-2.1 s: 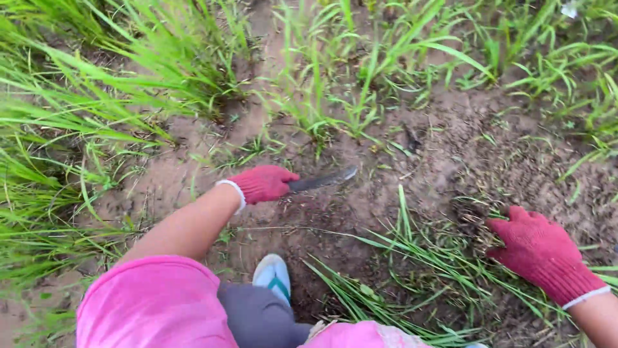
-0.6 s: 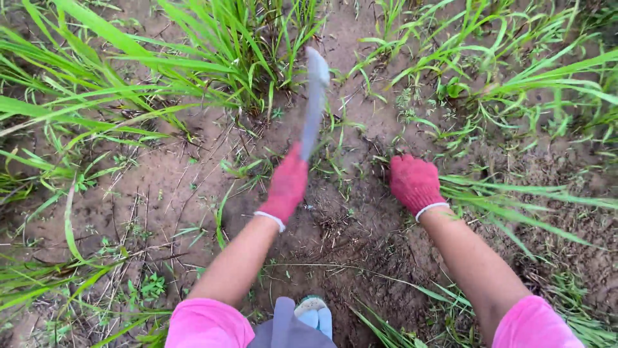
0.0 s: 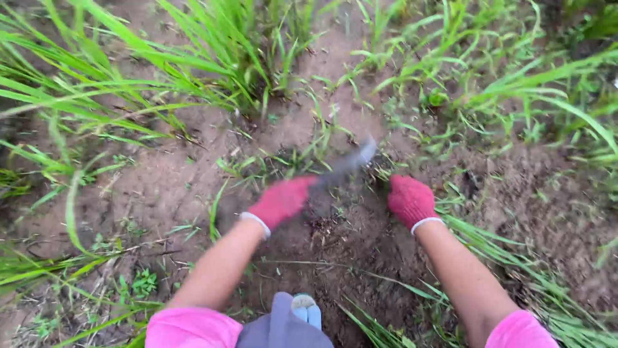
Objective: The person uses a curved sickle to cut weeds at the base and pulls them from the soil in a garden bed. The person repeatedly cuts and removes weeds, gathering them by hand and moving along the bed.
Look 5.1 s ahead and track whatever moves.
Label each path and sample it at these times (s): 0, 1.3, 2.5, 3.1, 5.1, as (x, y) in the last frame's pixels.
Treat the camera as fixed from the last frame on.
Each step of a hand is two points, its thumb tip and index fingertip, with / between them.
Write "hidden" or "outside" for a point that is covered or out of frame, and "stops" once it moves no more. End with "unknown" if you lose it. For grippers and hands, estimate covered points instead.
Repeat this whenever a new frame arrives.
curved metal sickle: (343, 167) (349, 128) (347, 114) (392, 198) (428, 192)
bunch of long grass weeds: (459, 230) (520, 311) (513, 309) (514, 279) (567, 327)
left hand: (299, 176)/(303, 162) (329, 170)/(333, 163) (340, 165)/(341, 146) (357, 212)/(367, 199) (387, 221)/(380, 206)
right hand: (396, 194)/(399, 199) (432, 241)/(436, 242) (422, 247)/(428, 250) (426, 236)/(428, 232) (496, 279)/(498, 275)

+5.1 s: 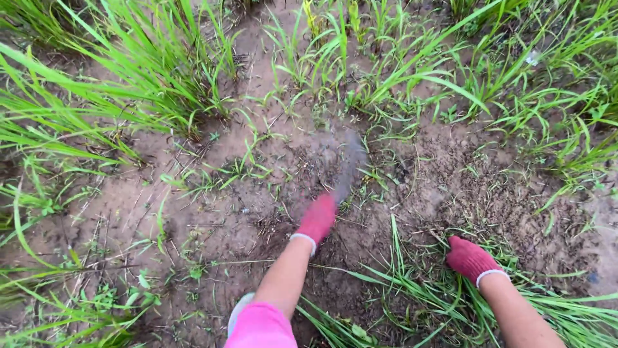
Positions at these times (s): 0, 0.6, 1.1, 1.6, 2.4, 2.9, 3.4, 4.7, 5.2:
curved metal sickle: (348, 172) (330, 174) (344, 210) (306, 202) (321, 193) (362, 238) (344, 151) (369, 190) (383, 162)
bunch of long grass weeds: (521, 288) (519, 296) (484, 260) (448, 240) (455, 243) (473, 261) (486, 263) (497, 276) (506, 280)
left hand: (315, 204)/(309, 191) (324, 224)/(328, 214) (321, 235)/(322, 223) (287, 244)/(287, 229) (320, 246)/(318, 230) (331, 255)/(338, 244) (333, 189)/(335, 180) (346, 215)/(347, 207) (366, 187)/(367, 177)
right hand: (449, 253)/(453, 250) (445, 251)/(448, 248) (426, 221)/(432, 219) (381, 194)/(390, 190) (402, 173)/(410, 172) (409, 180)/(417, 181) (425, 194)/(430, 194) (436, 205)/(439, 209) (443, 208)/(448, 212)

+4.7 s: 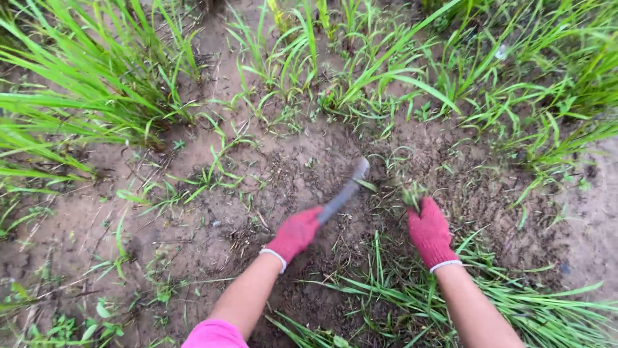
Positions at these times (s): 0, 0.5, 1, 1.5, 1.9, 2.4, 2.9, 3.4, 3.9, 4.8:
curved metal sickle: (344, 194) (356, 165) (404, 191) (344, 133) (378, 174) (375, 168) (429, 182) (404, 222) (454, 161) (330, 139)
bunch of long grass weeds: (473, 276) (482, 277) (491, 285) (496, 290) (493, 287) (548, 282) (555, 302) (552, 313) (557, 314) (464, 270)
left hand: (322, 222)/(322, 213) (340, 192)/(341, 181) (376, 202)/(381, 192) (345, 176)/(345, 163) (357, 195)/(358, 186) (350, 206)/(355, 189) (388, 217)/(384, 209) (374, 255)/(376, 239) (436, 201)/(446, 204) (291, 147)/(281, 154)
right hand: (411, 206)/(415, 209) (418, 208)/(424, 212) (423, 219)/(428, 220) (430, 217)/(435, 218) (435, 213)/(439, 212) (498, 188)/(504, 190) (471, 273)/(464, 264) (457, 269)/(473, 255) (476, 262)/(466, 260) (420, 215)/(424, 219)

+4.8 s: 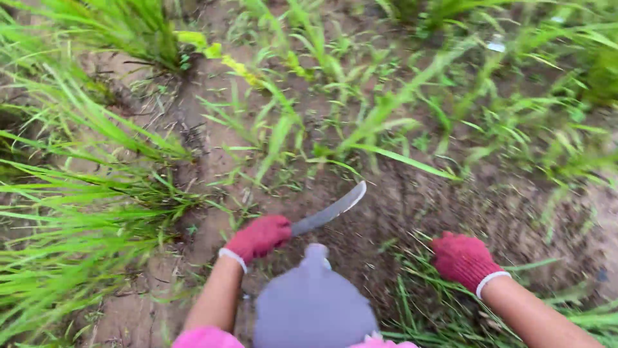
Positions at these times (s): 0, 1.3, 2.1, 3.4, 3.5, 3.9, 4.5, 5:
curved metal sickle: (328, 213) (293, 170) (303, 170) (310, 147) (290, 134) (298, 135) (339, 176) (358, 168)
bunch of leafy weeds with roots: hidden (379, 152) (397, 145) (397, 149) (392, 149) (392, 154) (407, 154) (433, 148)
left hand: (294, 234)/(287, 242) (277, 209)/(281, 195) (292, 208)/(293, 197) (301, 175)/(305, 170) (300, 173)/(303, 164) (307, 178)/(307, 162) (318, 201)/(322, 187) (337, 187)/(343, 173)
right hand: (437, 255)/(442, 255) (340, 176)/(346, 179) (380, 178)/(386, 177) (393, 193)/(399, 192) (392, 193)/(399, 190) (387, 193)/(395, 191) (369, 172)/(368, 165) (404, 159)/(409, 159)

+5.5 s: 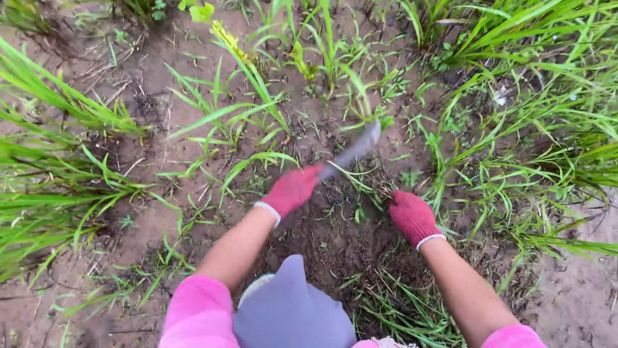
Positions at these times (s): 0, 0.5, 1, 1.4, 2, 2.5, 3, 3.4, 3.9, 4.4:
curved metal sickle: (350, 155) (307, 128) (321, 215) (318, 222) (337, 213) (368, 148) (368, 172) (388, 177) (372, 152) (394, 206)
bunch of leafy weeds with roots: (425, 203) (447, 209) (445, 227) (443, 206) (442, 233) (460, 251) (469, 259) (471, 257) (472, 261) (483, 194)
left hand: (319, 183)/(327, 173) (296, 182)/(297, 176) (290, 235)/(299, 219) (288, 240)/(297, 226) (309, 231)/(319, 218) (325, 158)/(338, 146) (350, 215)/(347, 200) (361, 217)/(365, 204) (387, 208)/(382, 187) (377, 240)/(373, 231)
right hand: (392, 205)/(394, 203) (395, 211)/(396, 219) (396, 235)/(397, 239) (389, 210)/(384, 215) (395, 231)/(396, 234) (426, 242)/(427, 244) (437, 249)/(429, 250) (440, 254)/(432, 250) (438, 254)/(431, 249) (444, 184)/(440, 183)

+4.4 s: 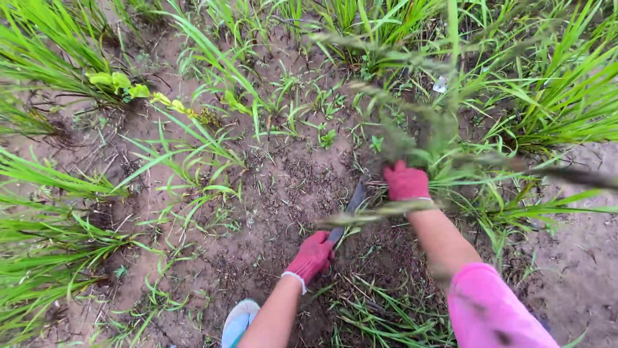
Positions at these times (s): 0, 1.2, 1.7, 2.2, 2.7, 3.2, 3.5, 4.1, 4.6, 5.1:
curved metal sickle: (350, 209) (391, 234) (355, 153) (446, 213) (385, 175) (395, 155) (390, 221) (429, 215) (412, 185) (422, 224)
bunch of leafy weeds with roots: (433, 180) (479, 220) (469, 235) (481, 246) (501, 245) (510, 243) (485, 194) (504, 241) (526, 242) (542, 234)
left hand: (335, 243)/(337, 236) (380, 247)/(385, 232) (392, 210)/(394, 199) (400, 206)/(404, 195) (364, 210)/(362, 195) (382, 183)/(387, 185) (378, 240)/(378, 226) (416, 223)/(414, 214) (392, 222)/(388, 208) (393, 252)/(393, 242)
right hand: (394, 179)/(391, 178) (441, 216)/(427, 209) (442, 234)/(441, 230) (458, 252)/(452, 240) (459, 239)/(455, 237) (463, 243)/(460, 244) (444, 189)/(433, 164) (465, 222)/(471, 218) (490, 227)/(498, 226) (507, 213)/(512, 213)

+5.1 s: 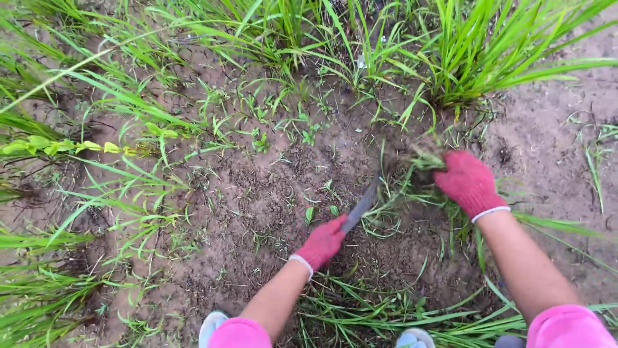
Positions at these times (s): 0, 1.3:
curved metal sickle: (364, 202) (365, 232)
bunch of leafy weeds with roots: (468, 187) (467, 209)
left hand: (340, 235)/(341, 225) (349, 252)/(354, 239)
right hand: (432, 174)/(442, 172) (429, 207)/(419, 199)

